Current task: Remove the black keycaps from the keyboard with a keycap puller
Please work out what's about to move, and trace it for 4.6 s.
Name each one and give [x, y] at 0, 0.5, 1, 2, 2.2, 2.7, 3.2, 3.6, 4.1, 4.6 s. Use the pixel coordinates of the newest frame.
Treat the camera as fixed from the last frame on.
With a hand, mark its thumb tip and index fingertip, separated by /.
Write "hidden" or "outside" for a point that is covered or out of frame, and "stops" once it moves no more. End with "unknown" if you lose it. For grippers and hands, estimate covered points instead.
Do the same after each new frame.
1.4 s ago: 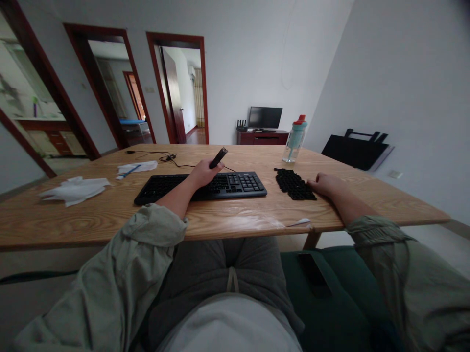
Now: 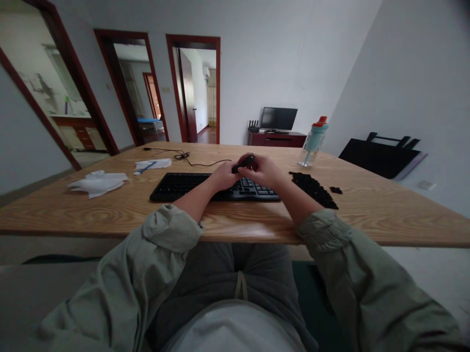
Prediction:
black keycap puller: [243, 164] [266, 161] [262, 164] stops
left hand: [245, 172]/[246, 172] [245, 178]/[244, 176] [242, 184]/[241, 184] stops
right hand: [240, 169]/[239, 165] [260, 157]/[263, 167] [258, 160]/[260, 171] [258, 160]/[259, 171] [259, 160]/[260, 171] [260, 160]/[261, 171] [260, 160]/[262, 171] [260, 160]/[262, 171] [257, 163]/[259, 173] [256, 163]/[260, 175]

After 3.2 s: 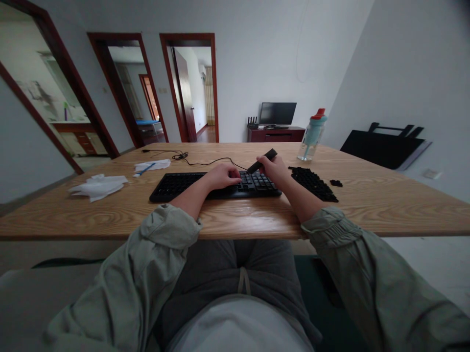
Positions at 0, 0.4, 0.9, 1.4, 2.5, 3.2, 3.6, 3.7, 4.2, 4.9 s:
left hand: [241, 181]/[239, 181] [241, 182]/[241, 180] [240, 183]/[241, 182] [239, 182]/[241, 182] [240, 183]/[241, 184] [241, 181]/[242, 183] [241, 181]/[242, 183] [241, 181]/[242, 182] [242, 180]/[241, 181] [248, 168]/[248, 164]
right hand: [258, 157]/[260, 168] [258, 157]/[260, 168] [255, 160]/[258, 170] [254, 160]/[258, 172] [254, 161]/[258, 172] [252, 164]/[254, 170] [250, 166]/[252, 170] [249, 167]/[252, 169] [249, 167]/[250, 165] [248, 164]/[250, 165]

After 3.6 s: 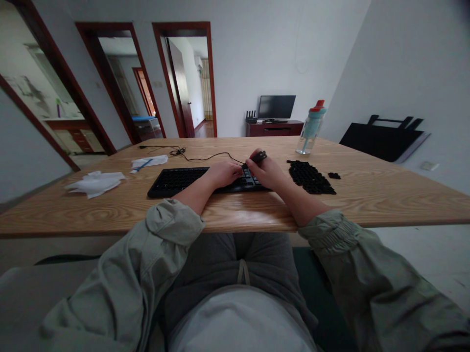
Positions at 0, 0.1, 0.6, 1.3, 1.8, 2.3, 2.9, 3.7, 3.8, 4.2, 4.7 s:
black keycap puller: [256, 158] [256, 159] [254, 159] [252, 153] [248, 151] stops
left hand: [239, 175]/[240, 177] [239, 175]/[240, 177] [240, 175]/[239, 176] [245, 162]/[246, 158] [247, 162]/[247, 159] [241, 168]/[243, 168] [239, 171]/[240, 173] [241, 164]/[242, 165] [242, 162]/[243, 161] [247, 153]/[247, 154] [247, 158]/[246, 159]
right hand: [247, 160]/[250, 164] [246, 161]/[249, 163] [247, 161]/[248, 159] [246, 158]/[248, 160] [247, 160]/[244, 158] [244, 162]/[242, 159] [243, 161]/[242, 161] [242, 162]/[241, 160] [242, 162]/[241, 160] [243, 161]/[239, 161] [243, 163]/[238, 162]

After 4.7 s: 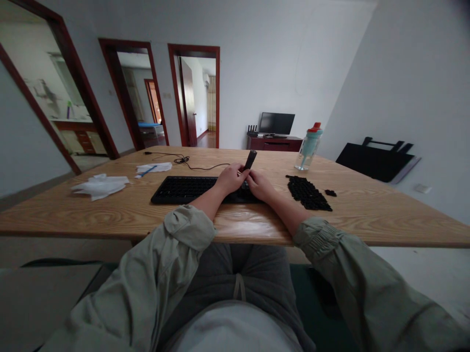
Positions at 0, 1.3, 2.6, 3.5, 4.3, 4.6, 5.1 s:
black keycap puller: [250, 162] [249, 162] [251, 159] [222, 145] [237, 155] stops
black keycap: hidden hidden hidden [248, 186] [247, 180] [248, 173] [290, 154]
left hand: [249, 170]/[248, 171] [248, 169]/[246, 171] [249, 167]/[249, 170] [224, 150]/[225, 152] [238, 161]/[235, 162] [244, 166]/[240, 167] [243, 163]/[240, 164]
right hand: [245, 175]/[240, 173] [245, 176]/[242, 176] [246, 175]/[242, 173] [245, 191]/[241, 186] [245, 181]/[244, 187] [250, 175]/[248, 179] [290, 159]/[291, 157]

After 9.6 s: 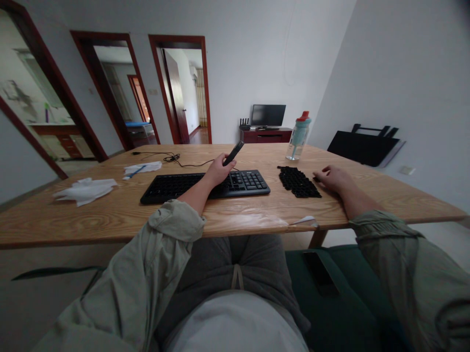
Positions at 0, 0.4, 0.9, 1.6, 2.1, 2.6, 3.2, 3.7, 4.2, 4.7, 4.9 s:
black keycap puller: [233, 154] [235, 150] [227, 140] [256, 155] [257, 158] [259, 156] [259, 163] [258, 160] stops
left hand: [236, 162]/[233, 162] [234, 160]/[230, 165] [226, 154]/[226, 156] [163, 167]/[161, 168] [165, 170]/[163, 172] [165, 171]/[164, 172] [166, 172]/[165, 172] stops
right hand: [316, 172]/[324, 172] [329, 163]/[330, 165] [241, 148]/[246, 154] [245, 159]/[249, 166] [247, 163]/[250, 168] [247, 159]/[248, 162] [246, 168]/[248, 170] [246, 165]/[250, 169] [244, 166]/[247, 171] [244, 163]/[251, 169] [243, 161]/[251, 168]

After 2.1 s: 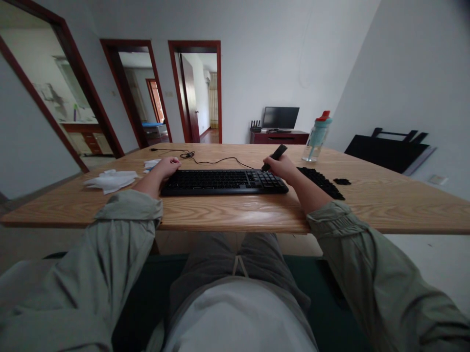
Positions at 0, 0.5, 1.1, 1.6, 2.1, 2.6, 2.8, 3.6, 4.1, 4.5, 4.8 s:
right hand: [264, 160]/[266, 166] [265, 156]/[265, 160] [263, 166]/[264, 168] [263, 162]/[266, 167] [261, 163]/[263, 168] [261, 160]/[268, 167] [260, 159]/[267, 166] [262, 168]/[267, 166] [262, 171]/[266, 166] [258, 167]/[261, 166] [258, 163]/[257, 166]

